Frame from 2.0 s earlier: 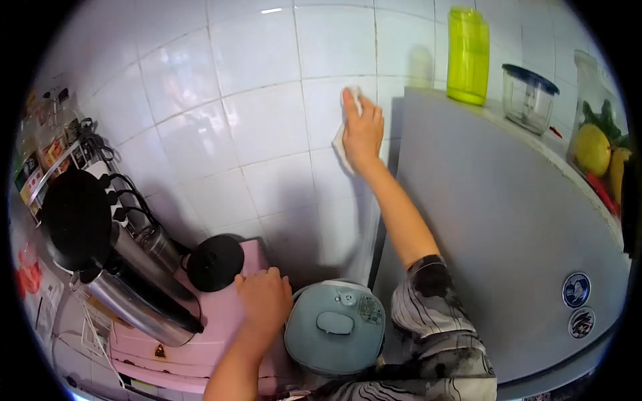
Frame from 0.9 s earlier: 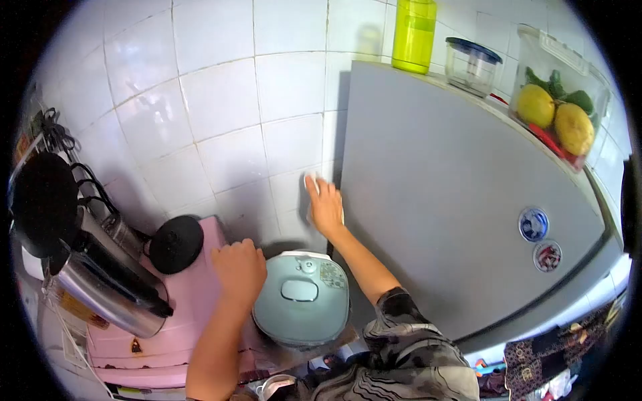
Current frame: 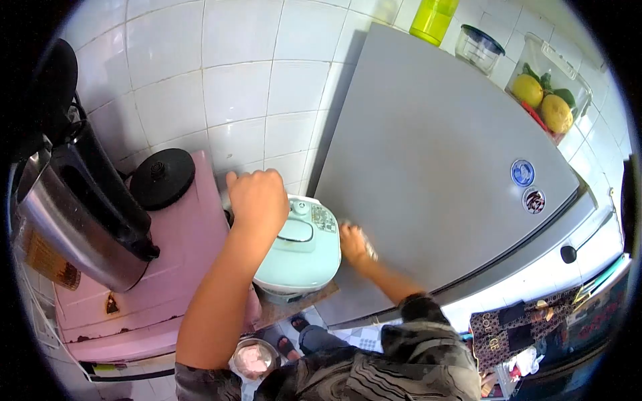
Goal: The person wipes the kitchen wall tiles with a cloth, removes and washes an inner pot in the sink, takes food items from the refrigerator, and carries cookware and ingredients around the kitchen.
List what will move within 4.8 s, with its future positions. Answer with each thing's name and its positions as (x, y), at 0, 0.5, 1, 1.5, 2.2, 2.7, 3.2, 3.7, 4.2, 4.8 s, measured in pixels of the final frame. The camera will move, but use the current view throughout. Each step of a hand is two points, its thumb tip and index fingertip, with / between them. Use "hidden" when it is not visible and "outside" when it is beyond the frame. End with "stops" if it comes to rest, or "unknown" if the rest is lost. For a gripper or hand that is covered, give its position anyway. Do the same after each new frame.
white cleaning cloth: (363, 242) (373, 243) (337, 278) (166, 277) (175, 279) stops
mint green rice cooker lid: (298, 243) (298, 243) (298, 243) (298, 243) (291, 219) (272, 140) (255, 175) stops
inner pot, black inside and orange outside: hidden hidden hidden hidden (294, 245) (294, 245) (294, 245) (294, 245) (290, 247) (370, 286)
dark wooden rice paddle: hidden hidden hidden hidden hidden (297, 251) (297, 251) (297, 251) (297, 251) (329, 273)
left hand: (278, 187)/(268, 191) (264, 188)/(265, 188) (370, 193)/(368, 186) (228, 281)/(220, 260) (272, 249)/(280, 238) (264, 200)/(266, 192) (247, 199)/(246, 190) (247, 200)/(246, 192) (256, 203)/(255, 199) (297, 239)/(275, 207)
right hand: (343, 241)/(342, 232) (354, 246)/(353, 235) (332, 234)/(324, 222) (255, 215)/(259, 189) (290, 203)/(307, 179) (272, 162)/(268, 145) (264, 192)/(255, 182) (272, 199)/(257, 188) (314, 229)/(319, 218) (368, 234)/(383, 229)

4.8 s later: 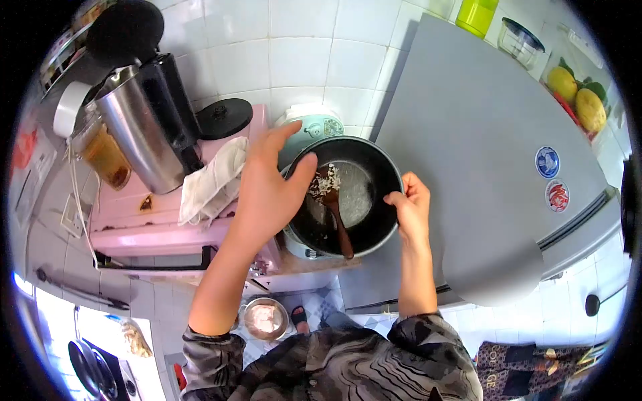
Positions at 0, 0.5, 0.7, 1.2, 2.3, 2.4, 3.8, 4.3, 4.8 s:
inner pot, black inside and orange outside: (343, 197) (338, 359) outside outside hidden hidden hidden hidden hidden
dark wooden rice paddle: (335, 213) (338, 348) (320, 395) outside hidden hidden hidden hidden hidden
left hand: (305, 159)/(294, 131) (317, 372)/(294, 338) outside outside unknown
right hand: (387, 196)/(401, 194) (366, 309)/(377, 299) (316, 367)/(319, 359) outside unknown

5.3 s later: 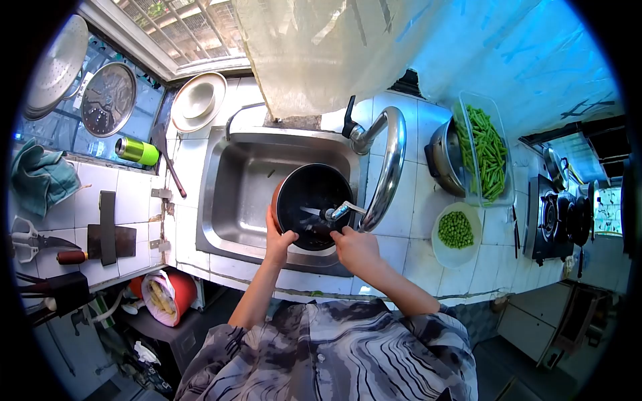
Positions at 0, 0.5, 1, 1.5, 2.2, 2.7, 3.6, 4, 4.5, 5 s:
inner pot, black inside and orange outside: (314, 208) (313, 211) (317, 211) (316, 211) (315, 215) (313, 210) (309, 206) (299, 228) (281, 246) (269, 248)
dark wooden rice paddle: (323, 231) (320, 228) (322, 218) (312, 237) (326, 196) (321, 195) (329, 193) (307, 217) (288, 275) (271, 249)
left hand: (293, 235)/(275, 203) (294, 237)/(281, 211) (298, 237)/(287, 210) (294, 236)/(289, 214) (295, 238)/(293, 221) (292, 237)/(287, 213) (286, 230)/(283, 207) (279, 253)/(273, 230) (264, 275)/(259, 253) (256, 274)/(247, 255)
right hand: (338, 245)/(332, 235) (332, 247)/(328, 236) (328, 239)/(323, 224) (330, 245)/(327, 238) (341, 224)/(339, 212) (341, 216)/(337, 202) (348, 128)/(351, 110) (327, 230)/(319, 216) (306, 283)/(306, 276) (287, 260)/(286, 251)

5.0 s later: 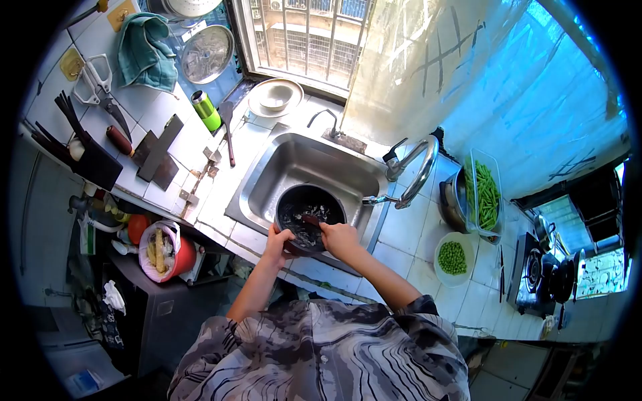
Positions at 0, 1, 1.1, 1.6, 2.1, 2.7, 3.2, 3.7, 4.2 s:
inner pot, black inside and orange outside: (310, 220) (302, 186) (303, 178) (297, 170) (253, 169) (299, 231) (398, 376) outside outside
dark wooden rice paddle: (312, 221) (333, 215) (338, 216) (345, 218) (330, 224) (308, 264) (380, 369) outside outside
left hand: (292, 237)/(285, 224) (305, 200)/(279, 164) (303, 200)/(281, 161) (293, 198)/(285, 165) (257, 198)/(235, 167) (266, 228)/(276, 220) (367, 379)/(373, 363) outside outside
right hand: (323, 233)/(323, 227) (343, 234)/(342, 229) (348, 236)/(347, 232) (362, 239)/(353, 235) (334, 246)/(338, 237) (302, 299)/(320, 285) (345, 371)/(363, 366) outside outside

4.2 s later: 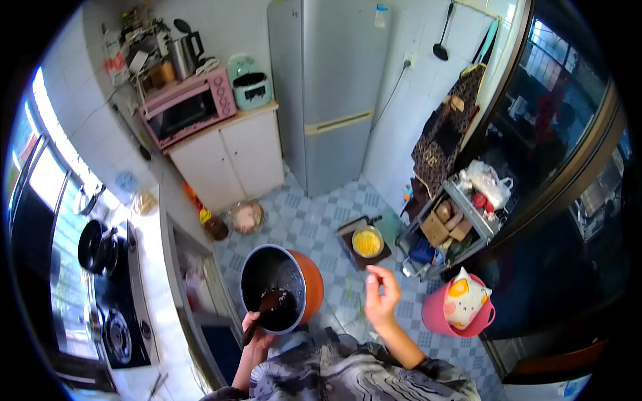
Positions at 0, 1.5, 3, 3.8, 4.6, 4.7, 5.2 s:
inner pot, black inside and orange outside: (280, 289) (277, 94) (334, 68) (331, 68) stops
dark wooden rice paddle: (263, 312) (261, 102) (320, 69) (316, 70) (311, 74) stops
gray upper refrigerator door: (343, 62) (341, 42) (395, 37) stops
left hand: (256, 312)/(270, 296) (260, 99)/(270, 97) (323, 67)/(329, 71) (318, 68)/(322, 70) (317, 69)/(320, 72) stops
right hand: (370, 276)/(370, 269) (305, 79)/(306, 78) (347, 27)/(347, 25) (332, 27)/(328, 24) (310, 20)/(310, 17) (311, 19)/(311, 17) (327, 11)/(323, 13)

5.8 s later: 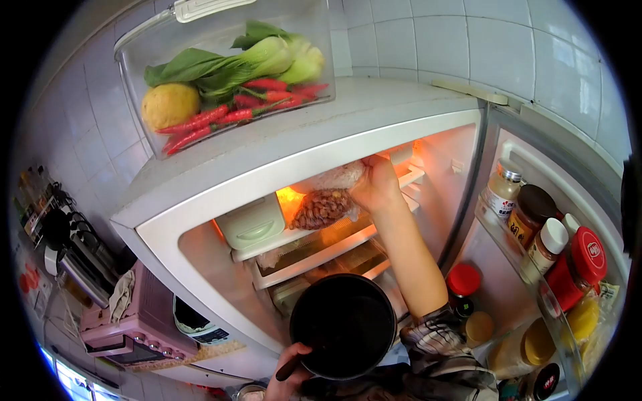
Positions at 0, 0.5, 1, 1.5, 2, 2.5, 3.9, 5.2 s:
inner pot, black inside and orange outside: (343, 327) (340, 326) (340, 320) (344, 317) (338, 322) (336, 322) (341, 334) outside
dark wooden rice paddle: (300, 358) (299, 359) (294, 356) (296, 353) (293, 364) (292, 363) hidden outside
gray upper refrigerator door: (537, 256) (537, 256) (537, 256) (537, 256) (537, 256) (537, 256) (537, 256) (542, 305)
clear plastic bag of white food: (329, 178) (331, 181) (336, 184) (310, 191) hidden hidden hidden hidden
left hand: (307, 347)/(325, 337) (302, 352)/(317, 336) (298, 346)/(305, 328) (299, 346)/(309, 330) (298, 348)/(309, 334) (304, 346)/(314, 338) (309, 350)/(319, 339) outside
right hand: (362, 146)/(343, 141) (367, 163)/(352, 147) (377, 173)/(360, 154) (296, 182)/(296, 148) (298, 206)/(292, 173) (283, 175)/(281, 149) (281, 170)/(284, 160) outside

